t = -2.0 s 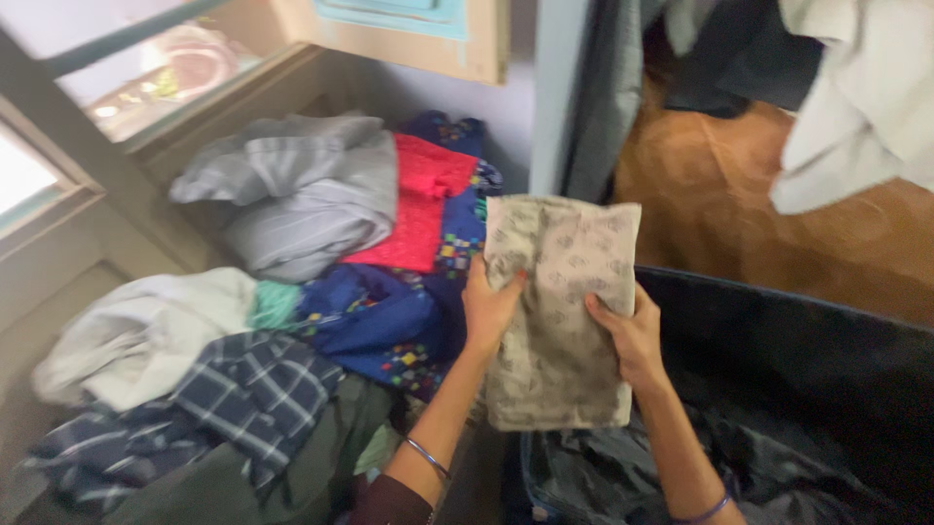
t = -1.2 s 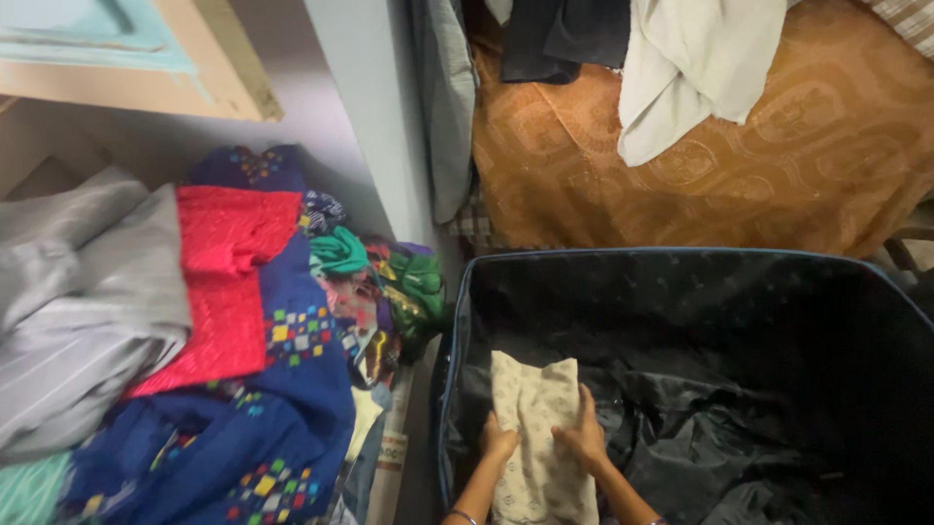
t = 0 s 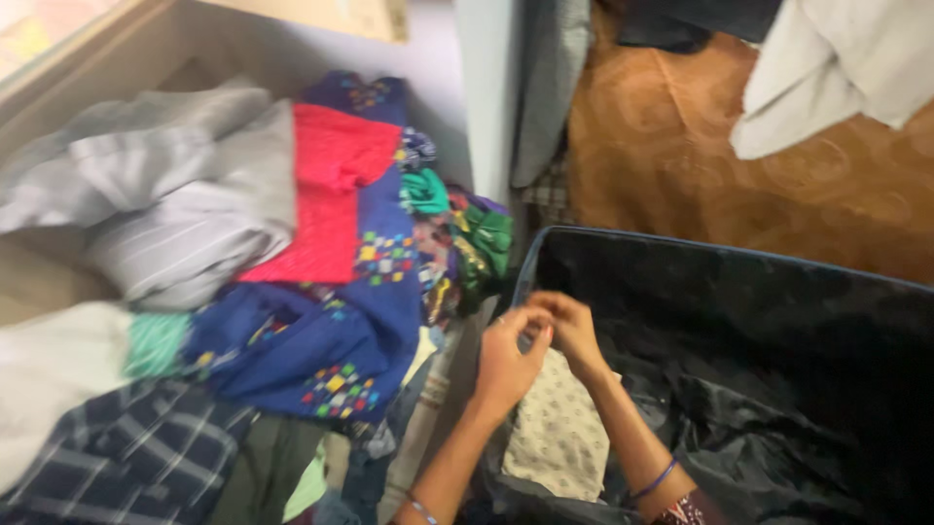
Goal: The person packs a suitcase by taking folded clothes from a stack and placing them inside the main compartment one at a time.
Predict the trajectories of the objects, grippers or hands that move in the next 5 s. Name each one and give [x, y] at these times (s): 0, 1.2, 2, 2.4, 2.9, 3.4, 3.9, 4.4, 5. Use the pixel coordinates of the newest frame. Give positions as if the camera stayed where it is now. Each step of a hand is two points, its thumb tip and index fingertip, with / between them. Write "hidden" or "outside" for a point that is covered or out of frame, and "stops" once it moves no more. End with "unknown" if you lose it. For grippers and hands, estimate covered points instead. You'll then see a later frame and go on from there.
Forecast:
grey striped garment: [175, 190] [182, 178] [429, 154] [632, 352] [600, 388] [571, 418] [572, 409] [543, 437] [543, 437]
red lace garment bundled with blue garment: [328, 190] [328, 190] [328, 190] [328, 190] [328, 190] [328, 190] [328, 190] [328, 190] [250, 182]
left hand: [545, 332]/[543, 321] [52, 222]/[54, 218] [248, 228]/[184, 177] [539, 387]/[568, 351] [568, 395]/[566, 384] [546, 427]/[539, 371] [544, 424]/[552, 397] [467, 260]/[462, 249] [161, 225]/[146, 248]
right hand: [537, 316]/[533, 304] [198, 298]/[109, 211] [463, 203]/[442, 187] [626, 359]/[610, 337] [653, 384]/[651, 366] [587, 435]/[618, 390] [577, 444]/[604, 373] [494, 264]/[504, 222] [217, 254]/[201, 191]

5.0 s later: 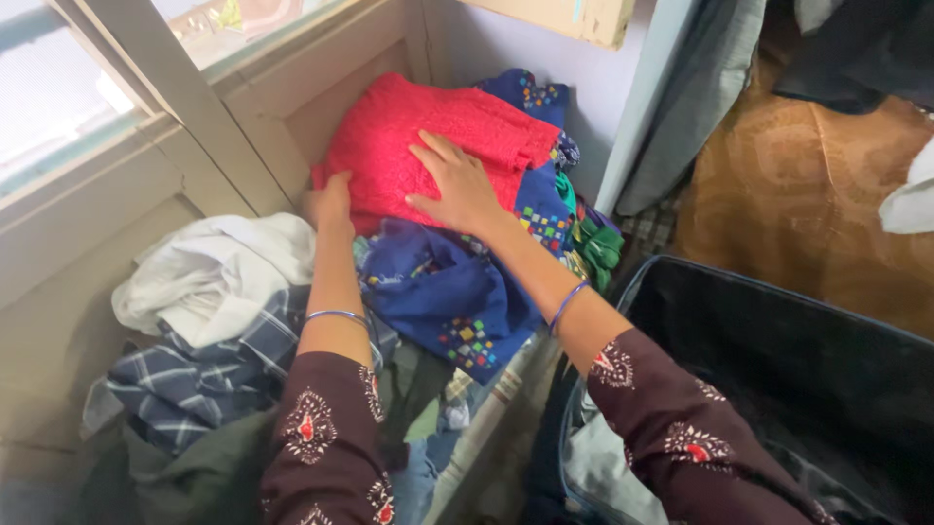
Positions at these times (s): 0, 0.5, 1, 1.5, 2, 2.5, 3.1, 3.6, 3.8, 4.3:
red lace garment bundled with blue garment: [426, 153] [433, 154] [431, 139] [604, 150] [717, 308] [669, 452] [634, 469] [622, 476] stops
mint green patterned garment: [337, 262] [337, 262] [337, 262] [337, 262] [337, 262] [337, 262] [337, 262] [337, 262] [337, 262] [424, 193]
left hand: [347, 172]/[323, 188] [356, 142]/[346, 145] [365, 69]/[351, 61] [529, 41]/outside [707, 365]/[676, 244] [650, 423]/[645, 390] [606, 482]/[629, 435] [638, 392]/[630, 375] [626, 294]/[626, 273] [448, 271]/[443, 174]
right hand: [411, 203]/[416, 148] [408, 212]/[418, 154] [420, 186]/[444, 128] [624, 133]/[623, 90] [743, 307]/[809, 258] [696, 442]/[690, 434] [637, 492]/[645, 426] [638, 386]/[651, 359] [627, 295]/[622, 283] [472, 240]/[485, 236]

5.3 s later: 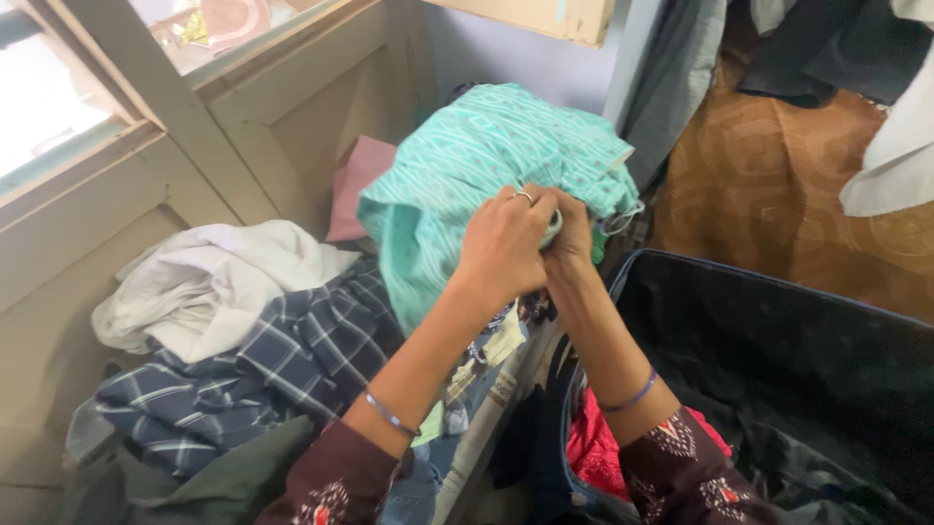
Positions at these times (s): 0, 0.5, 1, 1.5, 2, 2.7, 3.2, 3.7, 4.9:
mint green patterned garment: [489, 182] [716, 284] [632, 446] [620, 444] [630, 447] [593, 402] stops
navy and white printed garment: [490, 218] [490, 218] [490, 218] [490, 218] [490, 218] [469, 190] [482, 199] [481, 192] [644, 370]
left hand: [538, 244]/[548, 204] [631, 315]/[626, 261] [577, 436]/[567, 395] [567, 445]/[608, 415] [598, 433]/[604, 408] [444, 148]/[431, 137] [462, 166]/[406, 138] [464, 168]/[395, 134] [655, 402]/[686, 398]
right hand: [549, 182]/[537, 182] [788, 327]/[785, 268] [674, 473]/[681, 461] [623, 510]/[629, 420] [625, 500]/[629, 419] [490, 178]/[493, 152] [460, 156]/[449, 91] [467, 116]/[486, 115] [702, 372]/[711, 350]

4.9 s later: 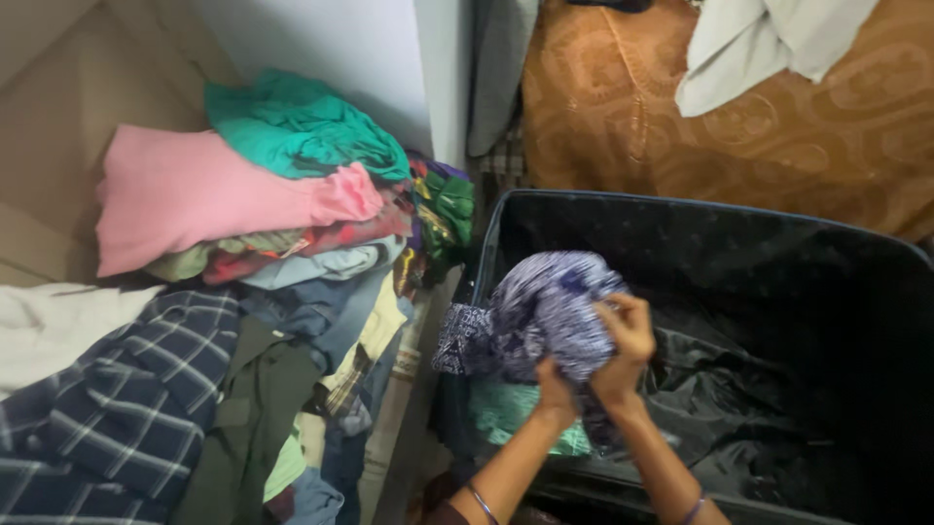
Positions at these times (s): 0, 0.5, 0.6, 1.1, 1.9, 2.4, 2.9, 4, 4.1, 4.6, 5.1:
navy and white printed garment: [547, 318] [545, 368] [542, 372] [540, 384] [528, 382] stops
teal garment: [304, 128] [304, 128] [304, 128] [304, 128] [304, 128] [276, 130] [284, 121] [331, 158] [339, 164] stops
left hand: [562, 347]/[590, 334] [525, 360]/[487, 316] [527, 364]/[490, 320] [525, 408]/[511, 404] [486, 263]/[476, 253] [252, 134]/[225, 137] [269, 141]/[250, 148] [296, 160]/[307, 153] [305, 162]/[318, 157] [297, 156]/[316, 147] [301, 136]/[320, 131]
right hand: [591, 320]/[595, 297] [547, 359]/[557, 335] [552, 369]/[572, 316] [536, 432]/[541, 350] [492, 274]/[485, 248] [275, 171]/[269, 111] [309, 146]/[316, 128] [374, 164]/[403, 141] [387, 164]/[420, 172] [401, 168]/[417, 160] [416, 163]/[428, 136]

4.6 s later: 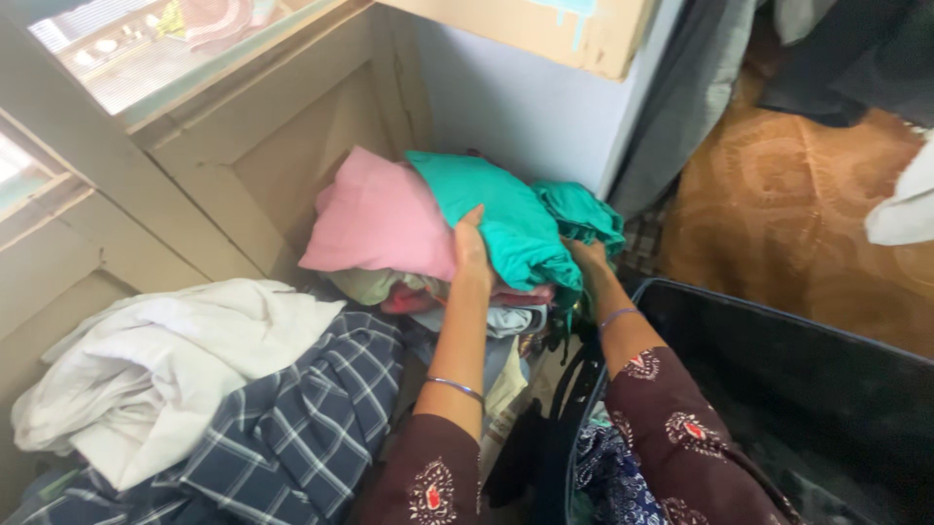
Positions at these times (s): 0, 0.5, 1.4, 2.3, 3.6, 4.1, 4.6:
teal garment: [514, 222] [523, 225] [660, 219] outside outside stops
pink garment: [382, 219] [382, 219] [382, 219] [382, 219] [382, 219] [424, 201] [439, 191]
left hand: [482, 207]/[497, 201] [495, 191]/[507, 188] [560, 215]/[528, 195] outside/[774, 507] [735, 377]/[728, 366] [378, 242]/[325, 244] [396, 176]/[352, 176]
right hand: [557, 234]/[571, 229] [579, 235]/[599, 212] [712, 198]/[665, 196] outside [750, 366]/[740, 337] [454, 276]/[456, 228] [456, 245]/[451, 207]

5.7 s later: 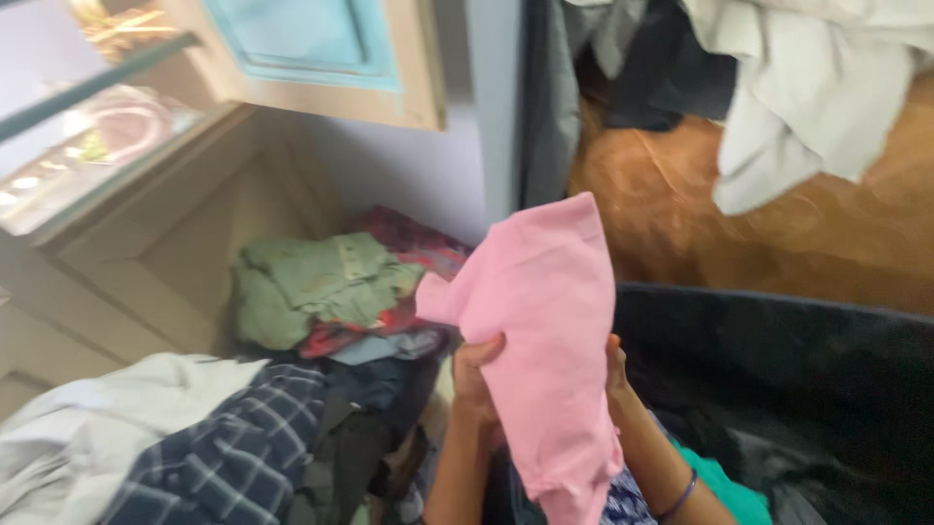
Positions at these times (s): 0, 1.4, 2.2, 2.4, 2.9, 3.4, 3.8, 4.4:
pink garment: [543, 343] outside [721, 522] [735, 513] [623, 458] stops
light olive green shirt: [318, 284] [318, 284] [318, 284] [318, 284] [318, 284] [313, 289] [314, 293] [329, 268]
left hand: [498, 343]/[531, 320] [735, 491]/[710, 483] outside/[704, 516] [710, 465]/[709, 435] [433, 269]/[418, 241] [294, 276]/[257, 282] [311, 277]/[283, 268] [324, 241]/[310, 218]
right hand: [591, 339]/[556, 328] [708, 515]/[722, 482] outside [701, 459]/[701, 456] [458, 279]/[450, 262] [319, 310]/[320, 282] [322, 311]/[324, 293] [370, 255]/[392, 226]

